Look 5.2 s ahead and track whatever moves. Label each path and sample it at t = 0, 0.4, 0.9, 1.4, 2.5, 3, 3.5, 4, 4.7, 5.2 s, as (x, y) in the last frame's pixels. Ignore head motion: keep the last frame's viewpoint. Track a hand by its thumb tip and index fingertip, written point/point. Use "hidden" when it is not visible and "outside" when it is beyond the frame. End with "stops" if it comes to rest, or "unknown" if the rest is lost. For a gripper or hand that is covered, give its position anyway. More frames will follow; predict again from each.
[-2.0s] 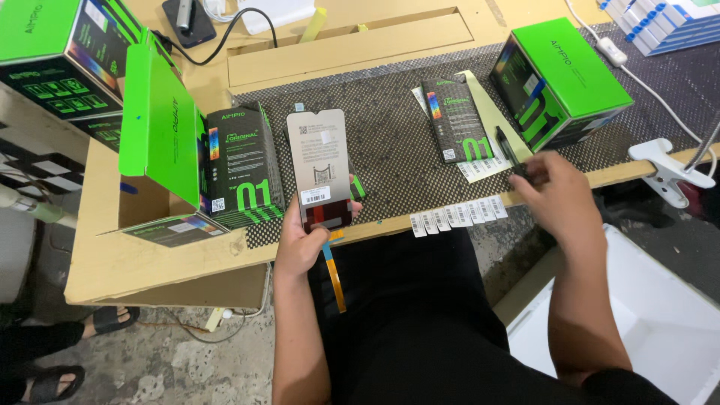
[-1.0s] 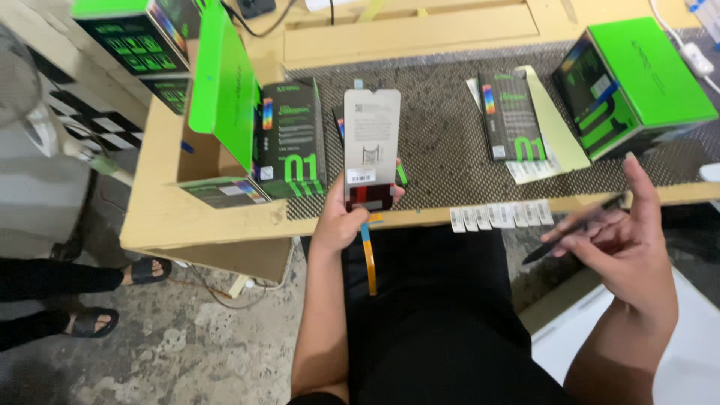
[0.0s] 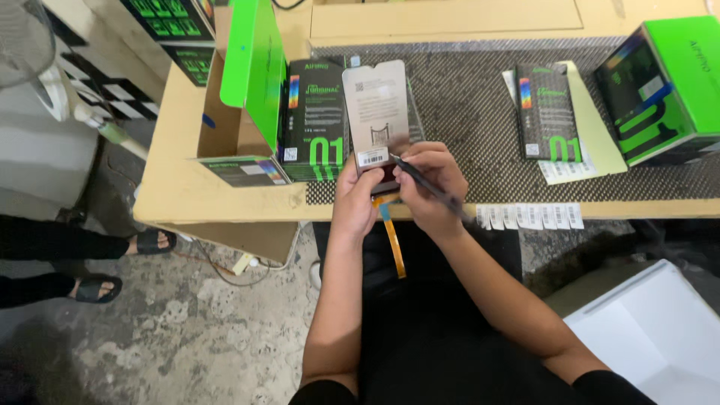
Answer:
black pen: (430, 188) (443, 199) (448, 198) stops
left hand: (384, 179)/(383, 159) (390, 171)/(394, 158) (403, 173)/(403, 164) (399, 172)/(399, 165) (390, 176)/(396, 165) stops

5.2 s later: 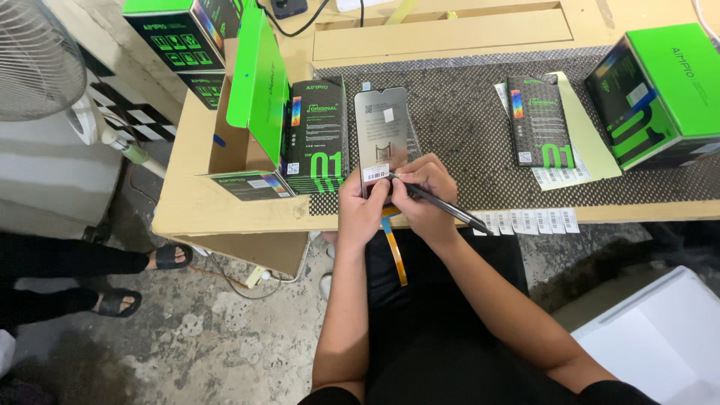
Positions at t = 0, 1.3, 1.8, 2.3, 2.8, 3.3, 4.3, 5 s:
phone screen with orange flex cable: (382, 143) (381, 145) (381, 149) (386, 146) (386, 148) (391, 150) (405, 153) (521, 162)
black pen: (442, 205) (620, 192) (621, 181) (604, 148) (602, 130) (598, 121) stops
left hand: (385, 188)/(392, 174) (390, 189)/(388, 182) (388, 191)/(389, 185) (389, 182)/(392, 162) (392, 188)/(393, 177) (393, 187)/(396, 174) (384, 189)/(407, 173) (478, 228)/(489, 173)
right hand: (395, 184)/(404, 187) (625, 195)/(628, 158) (619, 208)/(606, 131) (602, 165)/(580, 96) (600, 146)/(570, 86) (583, 159)/(577, 111) (420, 255)/(416, 249) (490, 219)/(497, 181)

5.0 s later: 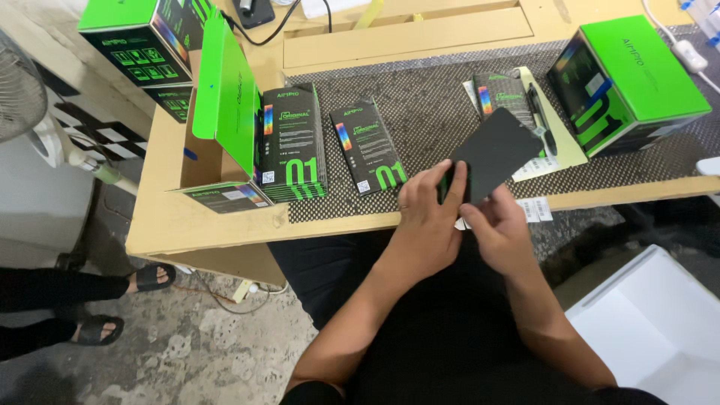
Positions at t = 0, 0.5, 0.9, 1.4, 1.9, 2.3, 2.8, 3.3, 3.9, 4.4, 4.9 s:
phone screen with orange flex cable: (493, 158) (581, 153) (588, 154) (584, 152) (607, 132) (601, 125) (560, 151) (443, 177) (449, 197) (513, 169) (465, 183)
black and green screen sleeve: (368, 147) (397, 134) (421, 147) (443, 163) (484, 173) (511, 171) (555, 161) (463, 251) (479, 253) (504, 260) (467, 268)
left hand: (457, 224)/(463, 170) (432, 186)/(410, 180) (412, 197)/(405, 149) (442, 204)/(443, 145) (460, 216)/(486, 149) (482, 214)/(490, 135) (500, 227)/(504, 149) (409, 260)/(462, 228) (413, 278)/(474, 230) (420, 273)/(505, 252) (411, 268)/(486, 210)
right hand: (469, 214)/(473, 177) (558, 190)/(573, 180) (562, 194)/(583, 165) (560, 193)/(581, 167) (573, 185)/(595, 157) (552, 178)/(582, 146) (546, 207)/(543, 209) (500, 277)/(499, 214) (500, 255)/(521, 208) (548, 201)/(546, 159) (499, 225)/(492, 191)

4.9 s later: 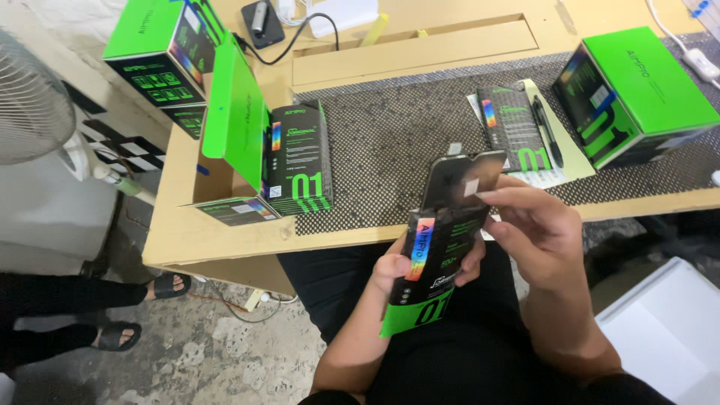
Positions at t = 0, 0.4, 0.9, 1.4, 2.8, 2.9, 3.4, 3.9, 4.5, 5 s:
phone screen with orange flex cable: (461, 191) (462, 167) hidden hidden hidden hidden hidden hidden hidden hidden
black and green screen sleeve: (433, 270) (451, 223) (517, 114) (518, 118) (521, 122) (520, 124) (524, 124) stops
left hand: (409, 275)/(483, 218) (476, 244)/(452, 141) (516, 126)/(477, 64) (512, 137)/(502, 109) (497, 178)/(499, 152) (495, 179)/(498, 153) (497, 179)/(502, 154) (501, 183)/(504, 159) (459, 215)/(454, 186) (334, 218)/(330, 187)
right hand: (495, 233)/(487, 199) (486, 294)/(490, 218) (532, 191)/(557, 149) (526, 165)/(536, 147) (535, 171)/(550, 144) (537, 173)/(550, 144) (539, 168)/(550, 152) (535, 170)/(547, 152) (539, 170)/(549, 155) (519, 182)/(532, 150)

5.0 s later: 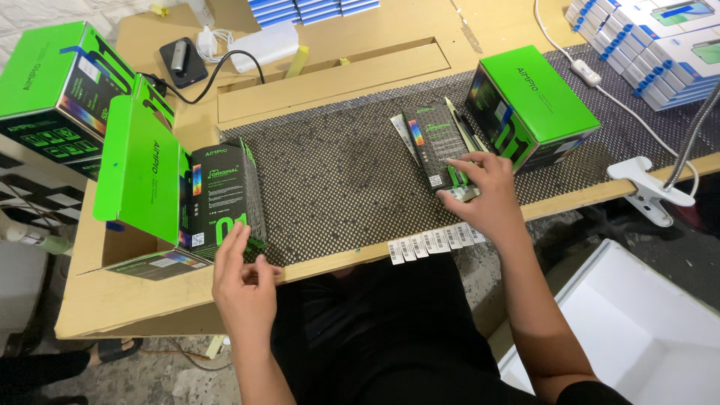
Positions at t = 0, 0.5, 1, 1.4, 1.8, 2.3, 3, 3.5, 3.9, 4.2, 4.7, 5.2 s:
black and green screen sleeve: (440, 146) (444, 144) (448, 140) (446, 143) (440, 140) (447, 132) (419, 121) stops
black and green screen sleeve: (219, 194) (229, 206) (227, 212) (233, 223) (237, 223) (254, 222) (340, 205) (363, 209) (357, 217) (356, 217) (377, 209) (347, 177)
left hand: (258, 264)/(249, 233) (253, 248)/(242, 231) (220, 271)/(224, 246) (231, 242)/(224, 239) (242, 258)/(231, 257) (251, 274)/(249, 277) (334, 255)/(316, 230) (337, 243)/(311, 198) (329, 252)/(310, 207) (328, 254)/(308, 209) (341, 243)/(315, 187) (346, 226)/(310, 203)
right hand: (442, 201)/(448, 169) (430, 200)/(455, 161) (431, 195)/(451, 156) (426, 196)/(455, 159) (436, 188)/(458, 152) (440, 183)/(468, 149) (410, 206)/(408, 188) (431, 213)/(433, 198) (424, 216)/(417, 207) (421, 219)/(406, 212) (432, 219)/(428, 219) unknown

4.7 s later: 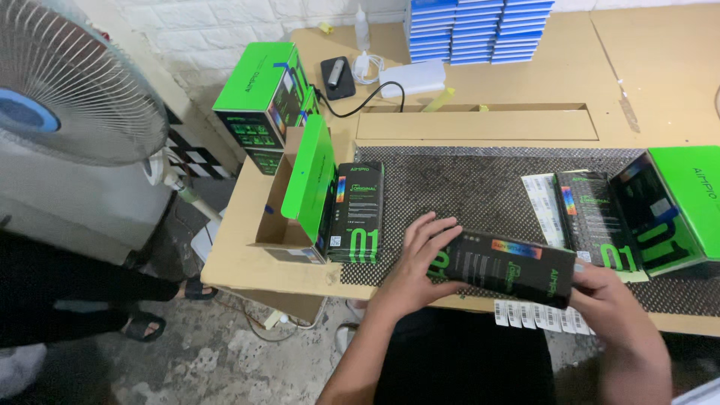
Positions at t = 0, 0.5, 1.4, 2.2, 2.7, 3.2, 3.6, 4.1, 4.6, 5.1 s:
black and green screen sleeve: (503, 268) (483, 229) hidden hidden hidden hidden (435, 242) (435, 242) hidden hidden
phone screen with orange flex cable: hidden hidden (499, 182) (494, 174) (487, 174) (491, 170) (506, 166) (518, 165) (491, 172) (480, 174)
left hand: (465, 291)/(462, 236) (469, 274)/(441, 242) (480, 261)/(483, 202) (482, 291)/(470, 180) (479, 263)/(459, 168) (479, 251)/(464, 166) (495, 255)/(483, 167) (501, 258)/(491, 164) (492, 267)/(471, 175) (472, 269)/(453, 184)

